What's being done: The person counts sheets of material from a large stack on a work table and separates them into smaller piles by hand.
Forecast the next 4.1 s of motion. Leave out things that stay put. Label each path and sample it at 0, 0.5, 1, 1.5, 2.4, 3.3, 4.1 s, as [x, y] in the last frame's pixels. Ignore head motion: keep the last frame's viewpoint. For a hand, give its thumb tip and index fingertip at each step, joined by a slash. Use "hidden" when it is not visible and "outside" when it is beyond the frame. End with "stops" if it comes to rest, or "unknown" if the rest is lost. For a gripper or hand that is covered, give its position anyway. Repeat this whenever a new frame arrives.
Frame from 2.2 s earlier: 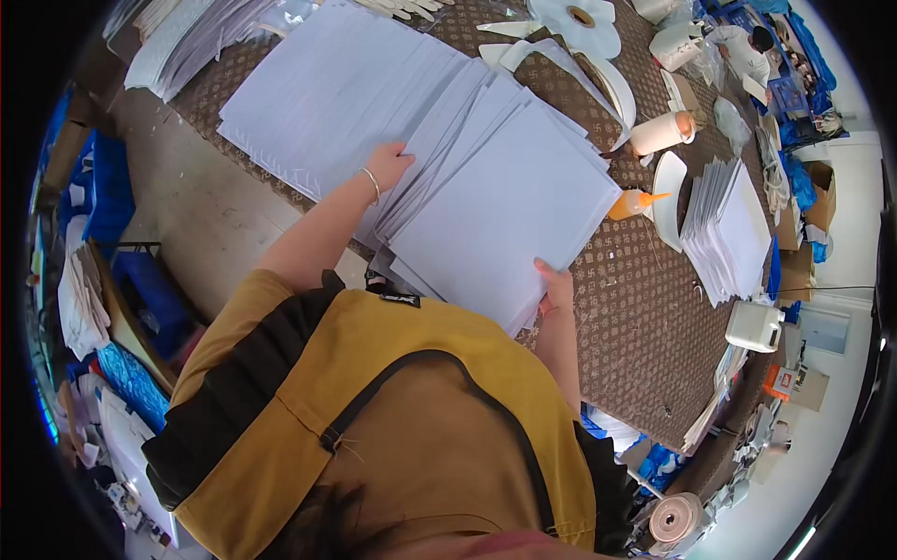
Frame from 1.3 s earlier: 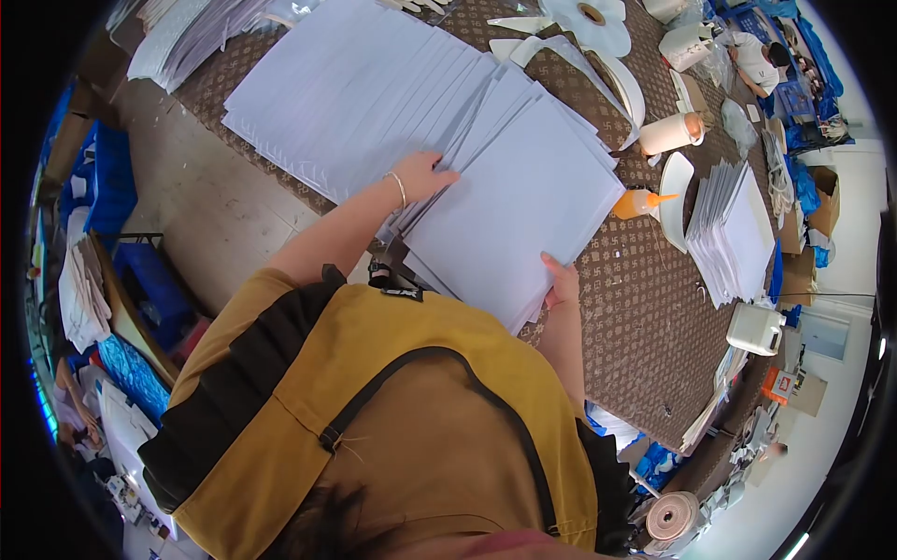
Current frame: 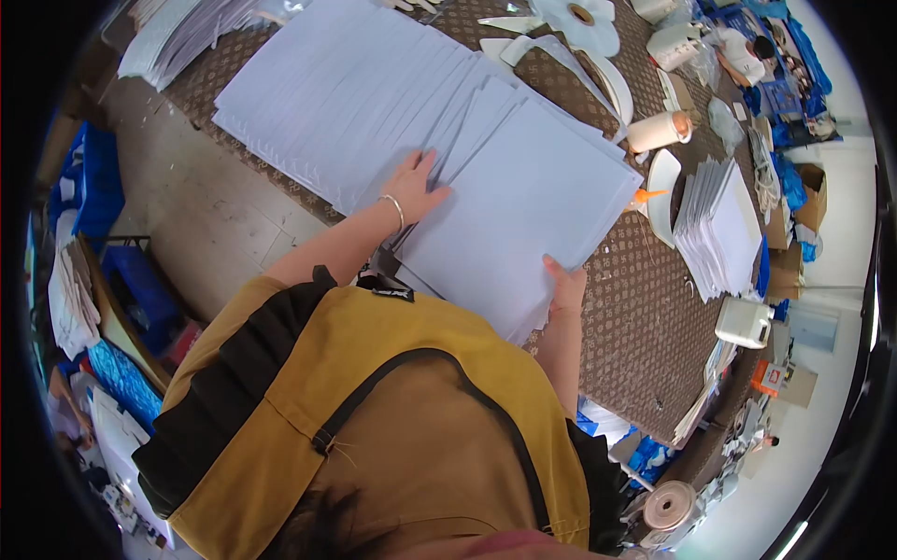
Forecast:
bunch of white sheets: [521, 213] [646, 297] [651, 346] [638, 356] stops
left hand: [442, 191]/[425, 151] [436, 187]/[424, 146] [433, 174]/[415, 137] [433, 181]/[434, 143] [426, 148]/[429, 126] [446, 203]/[443, 168] [450, 193]/[446, 160]
right hand: [547, 258]/[556, 247] [639, 358]/[650, 349] [605, 308]/[616, 307] [521, 235]/[529, 232] [510, 246]/[530, 235] [527, 248]/[543, 246] [537, 247]/[540, 244]

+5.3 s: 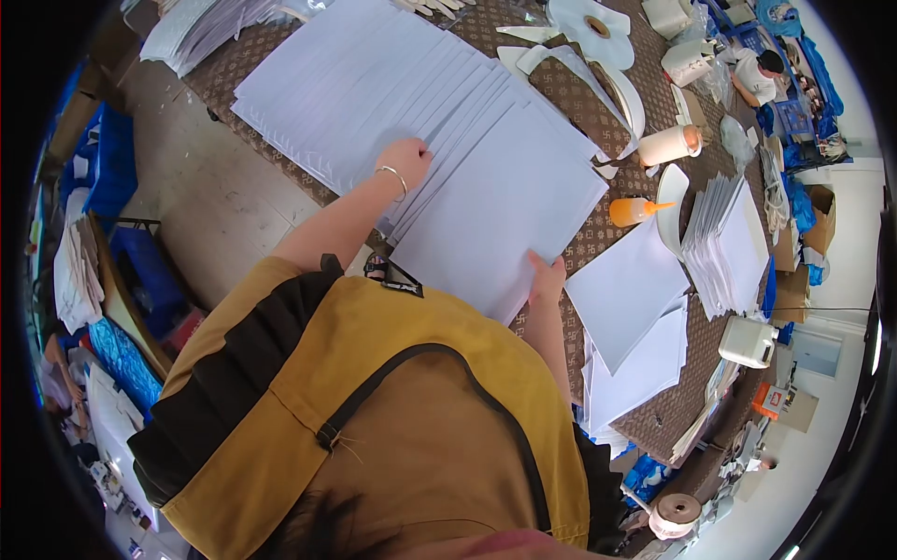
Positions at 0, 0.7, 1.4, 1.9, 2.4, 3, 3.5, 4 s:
thin batch of white sheets: [500, 213] [497, 209] [499, 206] [491, 208] [499, 205] [496, 205] [496, 206] [524, 205]
left hand: [423, 156]/[420, 157] [419, 141]/[413, 144] [422, 150]/[422, 141] [426, 188]/[430, 169] [437, 192]/[431, 171] [437, 189]/[427, 160] [436, 195]/[431, 160] [452, 203]/[460, 160]
right hand: [529, 252]/[541, 244] [529, 248]/[540, 240] [527, 247]/[539, 238] [526, 254]/[537, 251] [534, 252]/[546, 250] [522, 254]/[532, 252] [522, 259]/[529, 257] [545, 259]/[551, 256]

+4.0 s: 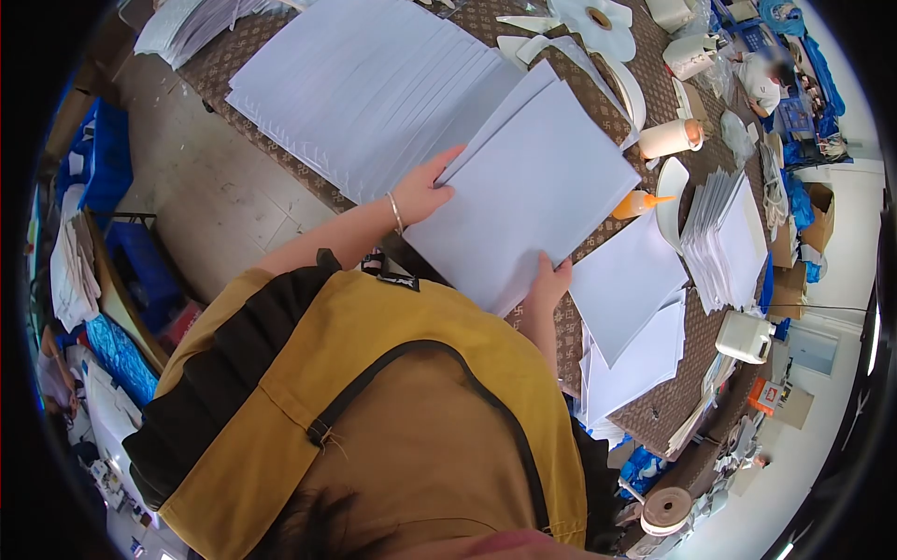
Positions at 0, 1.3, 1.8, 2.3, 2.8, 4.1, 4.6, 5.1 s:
single white sheet: [626, 284] [626, 284] [626, 284] [626, 284] [626, 284] [626, 284] [620, 277] [621, 336]
left hand: [450, 193]/[459, 150] [440, 199]/[439, 178] [456, 192]/[469, 170] [449, 188]/[456, 170] [445, 180]/[443, 178] [450, 203]/[465, 175] [457, 191]/[463, 169] [596, 302]/[588, 282]
right hand: [544, 251]/[550, 247] [539, 253]/[547, 252] [543, 252]/[546, 253] [544, 260]/[548, 262] [548, 258]/[559, 256] [553, 270]/[569, 268] [617, 338]/[622, 339] [629, 397]/[640, 382]

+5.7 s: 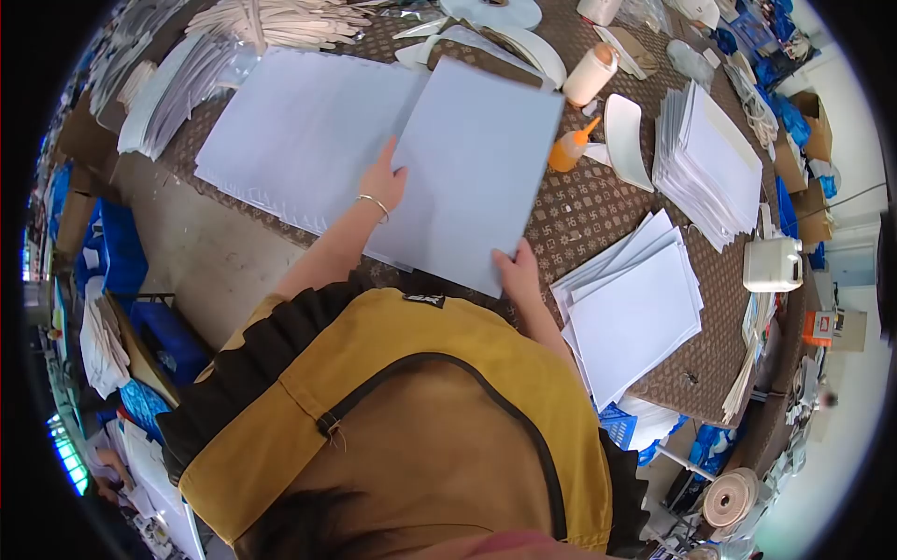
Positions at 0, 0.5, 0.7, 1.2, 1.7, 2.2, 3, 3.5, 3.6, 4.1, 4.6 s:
bunch of white sheets: [632, 311] [632, 311] [632, 311] [638, 317] [667, 334] [645, 224] [463, 191] [467, 191] [469, 190] [479, 192] [481, 194]
left hand: [406, 166]/[394, 137] [389, 170]/[386, 150] [402, 173]/[401, 154] [591, 294]/[596, 277] [640, 351]/[665, 319] [522, 262]/[542, 199] [385, 222]/[383, 176] [392, 211]/[384, 170] [395, 208]/[385, 174] [405, 214]/[401, 205] [403, 183]/[406, 177]
right hand: [496, 254]/[502, 240] [481, 249]/[494, 249] [520, 272]/[522, 278] [641, 363]/[643, 373] [645, 375]/[640, 374] [666, 297]/[680, 287] [508, 233]/[516, 227] [516, 234]/[523, 232] [520, 236]/[527, 233] stops

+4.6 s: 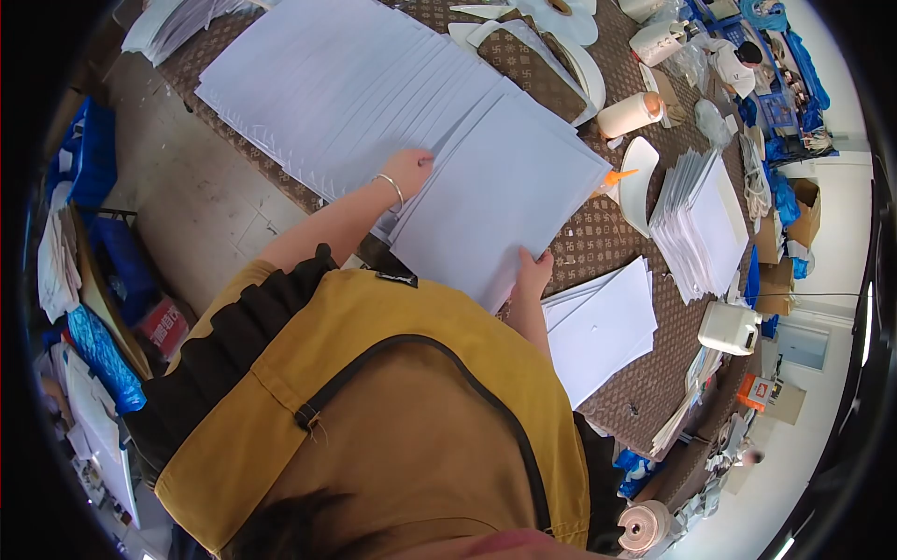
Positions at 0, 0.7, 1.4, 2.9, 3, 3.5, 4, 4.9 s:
bunch of white sheets: [499, 199] [488, 198] [493, 205] [508, 215] [509, 214] [513, 211] [505, 206] [498, 201]
left hand: [427, 166]/[430, 160] [411, 178]/[414, 169] [427, 204]/[428, 180] [441, 191]/[458, 156] [444, 190]/[461, 156] [417, 195]/[421, 184] [419, 182]/[412, 180] [403, 191]/[396, 188]

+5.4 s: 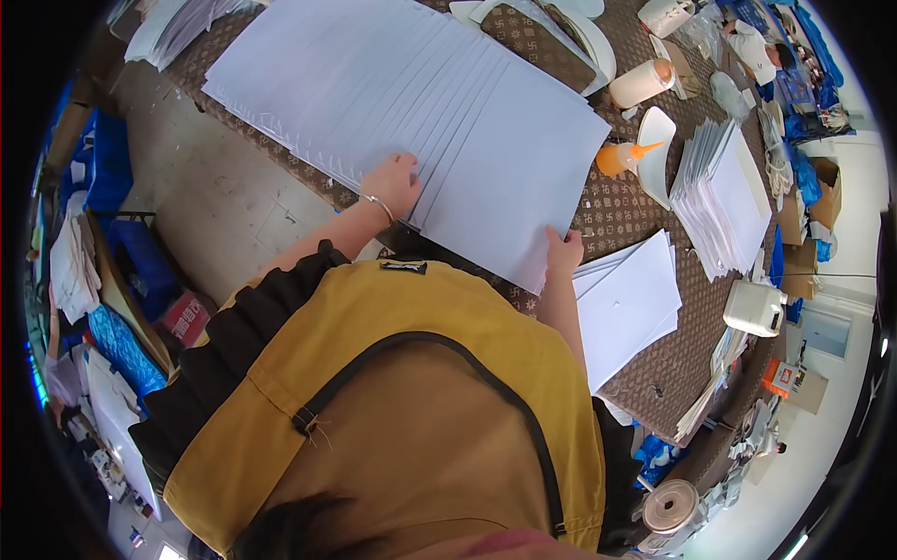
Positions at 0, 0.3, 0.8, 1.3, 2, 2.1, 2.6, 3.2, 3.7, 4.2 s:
bunch of white sheets: [510, 172] [515, 171] [533, 179] [533, 179] [533, 179] [533, 179] hidden hidden hidden hidden
small stack of white sheets: [626, 305] [626, 305] [627, 309] [624, 313] [648, 329] [663, 327] [560, 199] [549, 194] [550, 195] [541, 195]
left hand: [415, 179]/[412, 167] [437, 191]/[441, 166] [456, 201]/[468, 175] [592, 276]/[586, 255] [615, 338]/[623, 318] [621, 341]/[632, 322] [478, 215]/[474, 190] [487, 204]/[475, 167] [467, 185]/[470, 171] [450, 182]/[461, 166]
right hand: [547, 229]/[558, 232] [547, 233]/[562, 233] [608, 327]/[603, 334] [608, 363]/[608, 371] [622, 366]/[626, 362] [631, 365]/[633, 356] [585, 246]/[590, 235] [579, 234]/[583, 226] stops

